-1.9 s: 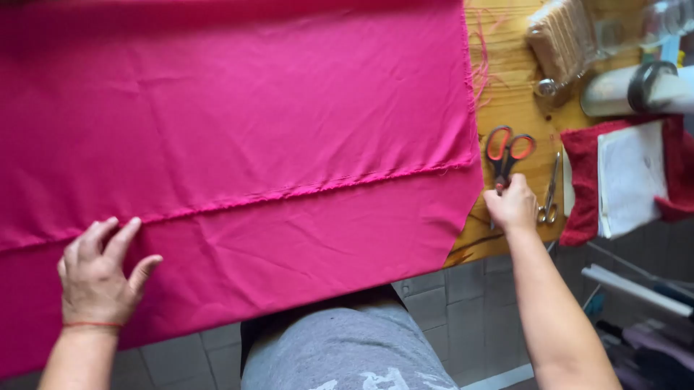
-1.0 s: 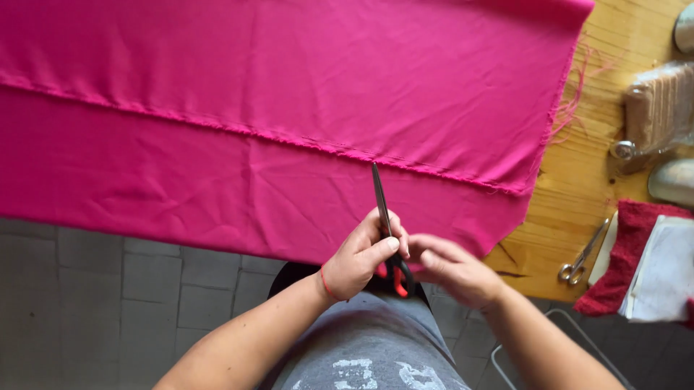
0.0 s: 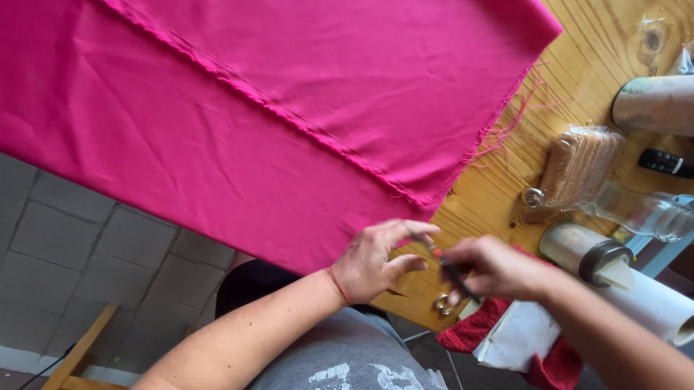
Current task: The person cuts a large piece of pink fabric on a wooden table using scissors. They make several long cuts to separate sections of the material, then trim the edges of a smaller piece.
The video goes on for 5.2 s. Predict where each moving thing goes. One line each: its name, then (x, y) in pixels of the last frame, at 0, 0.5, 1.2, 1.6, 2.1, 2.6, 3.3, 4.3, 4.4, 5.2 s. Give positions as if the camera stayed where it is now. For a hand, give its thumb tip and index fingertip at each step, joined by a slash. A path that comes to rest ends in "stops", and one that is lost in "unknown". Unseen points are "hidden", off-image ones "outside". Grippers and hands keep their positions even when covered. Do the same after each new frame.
black and red-handled scissors: (446, 266) (525, 211) (511, 215) (505, 212) (490, 202) (489, 200) (489, 197) (484, 194) stops
left hand: (427, 263)/(436, 231) (406, 244)/(426, 198) (406, 243)/(432, 201) (405, 243)/(430, 199) (407, 240)/(430, 200) (408, 240)/(430, 199) (408, 239)/(430, 200) (415, 239)/(430, 200) stops
right hand: (461, 287)/(444, 284) (529, 246)/(526, 236) (524, 254)/(551, 238) (517, 250)/(542, 233) (499, 238)/(523, 224) (498, 232)/(531, 214) (507, 235)/(515, 220) (495, 229)/(513, 214) (496, 230)/(512, 215) (491, 225)/(510, 210)

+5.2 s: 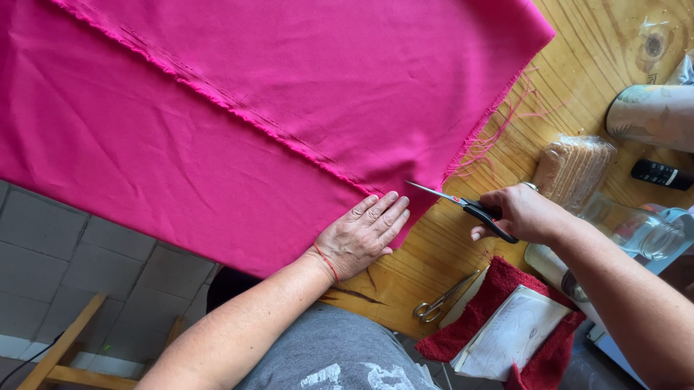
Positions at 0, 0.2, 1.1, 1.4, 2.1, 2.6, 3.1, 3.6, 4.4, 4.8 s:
black and red-handled scissors: (465, 205) (465, 204) (454, 204) (451, 204) (442, 206) (439, 203) (438, 199) (437, 197) (435, 189) (432, 185)
right hand: (471, 239)/(492, 224) (471, 238)/(492, 224) (461, 238)/(484, 228) (454, 239)/(479, 227) (442, 241)/(467, 233) (441, 238)/(463, 230) (440, 234)/(465, 227) (440, 231)/(462, 224) (439, 227)/(459, 219) (436, 220)/(456, 212)

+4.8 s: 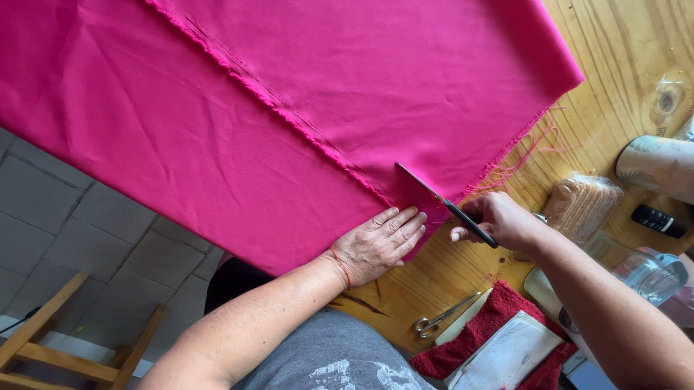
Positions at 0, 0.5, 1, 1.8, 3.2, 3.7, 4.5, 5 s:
black and red-handled scissors: (449, 205) (448, 200) (445, 195) (441, 187) (431, 176) (425, 172) (416, 167) (412, 162)
right hand: (450, 239)/(470, 234) (450, 235)/(469, 228) (447, 230)/(464, 224) (446, 224)/(469, 214) (436, 211)/(458, 202) (433, 209)/(453, 202) (422, 205)/(445, 197) (419, 202)/(442, 195)

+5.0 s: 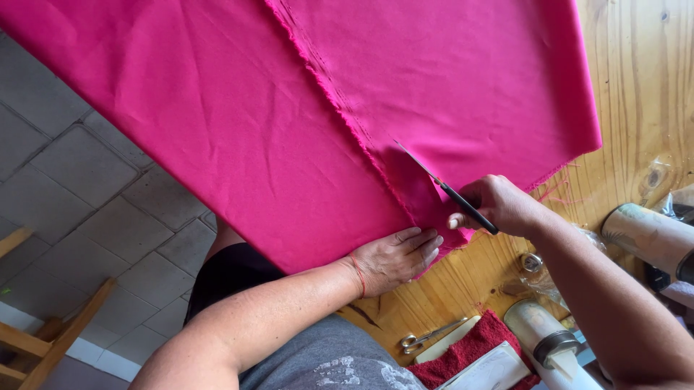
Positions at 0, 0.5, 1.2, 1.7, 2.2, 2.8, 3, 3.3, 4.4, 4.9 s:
black and red-handled scissors: (446, 187) (444, 183) (440, 178) (437, 174) (434, 171) (432, 166) (432, 164) (430, 162) (425, 153) (427, 153)
left hand: (407, 278)/(435, 251) (408, 279)/(435, 252) (412, 277)/(435, 252) (420, 266)/(436, 251) (421, 267)/(436, 252) (421, 266)/(437, 252) (422, 267)/(437, 253) (423, 267)/(437, 253) (412, 285)/(440, 255) (376, 233)/(394, 170)
right hand: (446, 227)/(468, 224) (444, 222)/(464, 218) (441, 217)/(462, 213) (440, 213)/(458, 210) (438, 209)/(457, 206) (436, 207)/(458, 204) (435, 206)/(455, 202) (433, 205)/(454, 204) (427, 198)/(451, 194) (434, 196)/(451, 191)

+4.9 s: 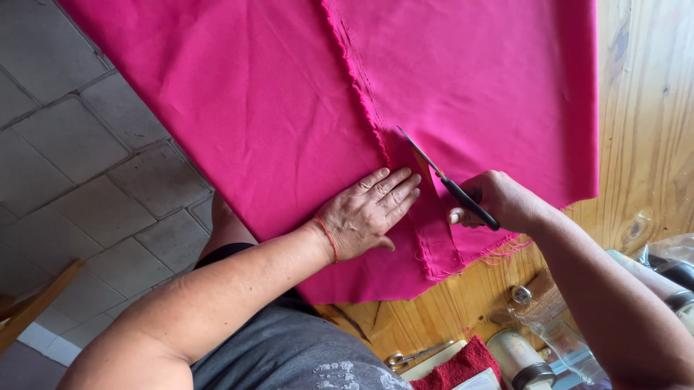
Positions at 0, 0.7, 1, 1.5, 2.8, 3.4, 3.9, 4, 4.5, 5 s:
black and red-handled scissors: (446, 180) (444, 175) (447, 168) (455, 153) (460, 127) (456, 123) (446, 138) (446, 152) (431, 185) (422, 183)
left hand: (388, 250)/(417, 193) (388, 242)/(414, 193) (389, 240)/(415, 192) (391, 243)/(418, 192) (389, 244)/(418, 192) (389, 244)/(417, 192) (388, 242)/(418, 191) (390, 245)/(418, 194) (336, 197)/(369, 136) (335, 194)/(372, 134)
right hand: (448, 222)/(464, 219) (445, 219)/(464, 216) (450, 213)/(470, 205) (469, 196)/(487, 185) (484, 157)/(495, 135) (479, 150)/(495, 126) (466, 178)/(481, 154) (465, 194)/(483, 174) (426, 226)/(454, 223) (414, 223)/(441, 223)

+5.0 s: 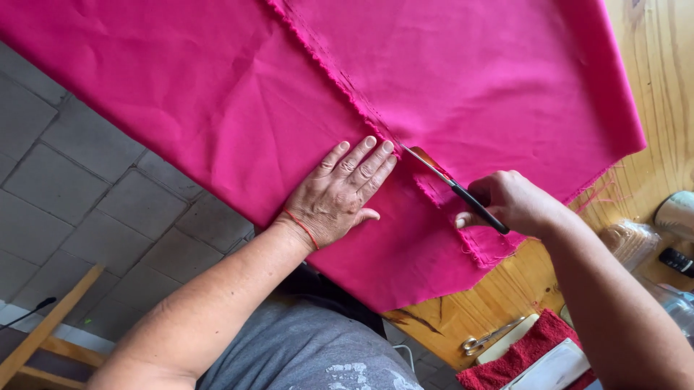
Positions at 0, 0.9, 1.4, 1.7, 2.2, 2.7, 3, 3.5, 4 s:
black and red-handled scissors: (452, 184) (442, 189) (441, 187) (441, 187) (439, 185) (438, 185) (437, 183) (435, 180) (431, 175)
right hand: (454, 225)/(480, 217) (438, 230)/(464, 229) (439, 228)/(463, 228) (441, 229)/(464, 227) (438, 229)/(459, 227) (437, 226)/(459, 227) (435, 225)/(456, 225) (432, 223)/(453, 224) (428, 217)/(448, 220)

